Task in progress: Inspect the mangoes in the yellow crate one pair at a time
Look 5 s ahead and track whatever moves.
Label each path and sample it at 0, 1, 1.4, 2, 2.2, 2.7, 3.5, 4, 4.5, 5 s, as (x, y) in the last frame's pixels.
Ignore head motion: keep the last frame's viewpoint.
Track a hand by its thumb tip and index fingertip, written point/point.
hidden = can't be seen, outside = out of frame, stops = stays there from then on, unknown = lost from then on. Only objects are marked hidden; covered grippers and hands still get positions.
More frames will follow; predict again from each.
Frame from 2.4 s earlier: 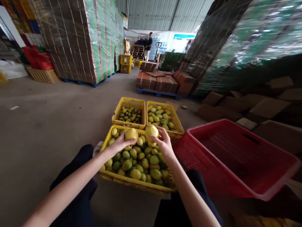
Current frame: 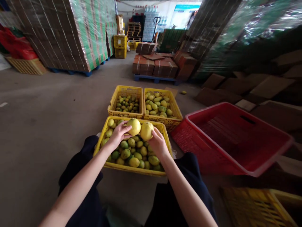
large yellow mango: (134, 127) (137, 130) (132, 133) (130, 140) (130, 141) (130, 142) (130, 139) (132, 133) (130, 130) (139, 131)
large yellow blemished mango: (147, 131) (149, 134) (146, 138) (147, 143) (147, 144) (148, 145) (144, 142) (145, 136) (143, 136) (154, 129)
left hand: (133, 125)/(131, 123) (136, 131)/(136, 126) (133, 126)/(133, 127) (131, 128)/(133, 131) (132, 129)/(133, 133) (133, 130)/(132, 134) (131, 127)/(132, 129) (129, 128)/(133, 127) (127, 124)/(133, 127) (143, 142)/(137, 126)
right hand: (151, 129)/(146, 126) (149, 130)/(148, 130) (149, 128)/(147, 130) (151, 128)/(144, 136) (152, 129)/(144, 139) (150, 130)/(146, 140) (148, 127)/(144, 133) (147, 129)/(144, 130) (143, 129)/(142, 131) (147, 137)/(159, 125)

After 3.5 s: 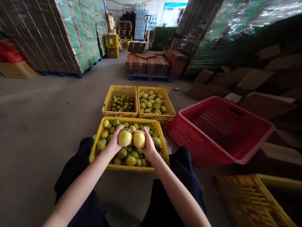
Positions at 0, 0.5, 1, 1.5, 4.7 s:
large yellow mango: (125, 138) (126, 132) (124, 129) (132, 129) (151, 106)
large yellow blemished mango: (139, 140) (139, 134) (138, 134) (146, 127) hidden
left hand: (124, 126)/(126, 127) (123, 127)/(128, 126) (122, 123)/(128, 126) (136, 140)/(130, 124) (142, 109)/(142, 110)
right hand: (142, 125)/(138, 131) (141, 127)/(138, 128) (137, 127)/(136, 129) (141, 135)/(151, 121) unknown

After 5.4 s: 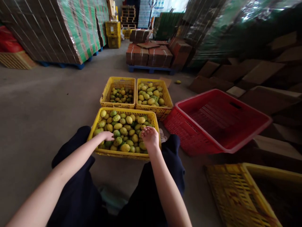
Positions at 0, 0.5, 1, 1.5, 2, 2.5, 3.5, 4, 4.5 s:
yellow-green mottled mango: hidden hidden hidden hidden (108, 122) (88, 110) (123, 119) (133, 151) hidden
pale greenish-yellow mango: hidden hidden hidden hidden hidden hidden (105, 109) (117, 144) (115, 127)
left hand: (117, 131)/(115, 134) (115, 140)/(115, 138) (107, 136)/(107, 133) (109, 135)/(108, 134) (106, 115)/(114, 115) (82, 107)/(87, 104) (100, 103)/(106, 105) (122, 159)/(123, 137) (114, 135)/(114, 120)
right hand: (147, 127)/(149, 128) (152, 125)/(153, 126) (141, 124)/(145, 123) (139, 140)/(144, 130) (109, 108)/(112, 104) (114, 120)/(118, 117) (123, 114)/(123, 116) (135, 140)/(131, 139) unknown

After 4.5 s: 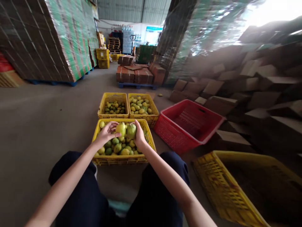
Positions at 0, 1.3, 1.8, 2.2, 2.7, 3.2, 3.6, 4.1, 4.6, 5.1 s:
yellow-green mottled mango: hidden (128, 125) (127, 125) (124, 122) (126, 114) (125, 115) (125, 121) (124, 121) (127, 119) (125, 118)
pale greenish-yellow mango: (121, 129) (120, 122) (119, 122) (116, 122) (117, 115) (115, 117) (113, 124) (112, 121) (112, 121) (114, 118)
left hand: (122, 134)/(119, 125) (118, 114)/(122, 121) (117, 115)/(119, 119) (116, 114)/(117, 122) (121, 119)/(116, 112) (110, 113)/(114, 115) (110, 117)/(114, 117) (108, 117)/(112, 113) (109, 116)/(111, 110) (111, 114)/(112, 107)

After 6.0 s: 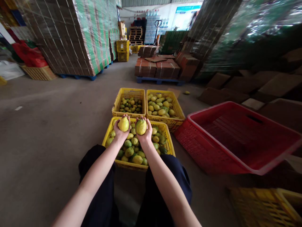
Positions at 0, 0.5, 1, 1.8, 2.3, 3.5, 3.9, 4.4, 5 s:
yellow-green mottled mango: (141, 127) (133, 116) (125, 106) hidden hidden hidden hidden hidden hidden
pale greenish-yellow mango: (124, 124) (123, 128) (116, 127) (142, 138) hidden hidden hidden hidden hidden
green mango: hidden hidden hidden hidden hidden (133, 132) (155, 136) (163, 130) (159, 126)
small golden yellow mango: hidden hidden hidden hidden hidden hidden hidden (119, 139) (125, 129)
left hand: (121, 120)/(122, 114) (123, 124)/(126, 121) (115, 122)/(118, 119) (149, 132)/(147, 134) unknown

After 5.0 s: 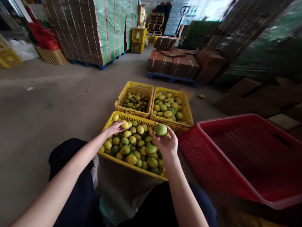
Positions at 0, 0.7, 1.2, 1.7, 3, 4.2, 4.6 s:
green mango: (160, 130) (142, 129) (148, 125) (148, 126) (143, 126) (144, 123) (145, 121)
small golden yellow mango: (125, 125) (131, 123) (135, 122) (134, 121) (131, 124) (128, 113) (130, 114)
left hand: (125, 122)/(126, 124) (134, 132)/(133, 120) (140, 131)/(138, 121) (140, 132)/(139, 123) (136, 132)/(133, 120) (125, 111)/(126, 113) (125, 113)/(127, 108)
right hand: (166, 126)/(161, 125) (136, 133)/(142, 121) (141, 130)/(150, 116) (141, 130)/(151, 116) (136, 131)/(148, 118) (150, 123)/(142, 121) (151, 124)/(146, 122)

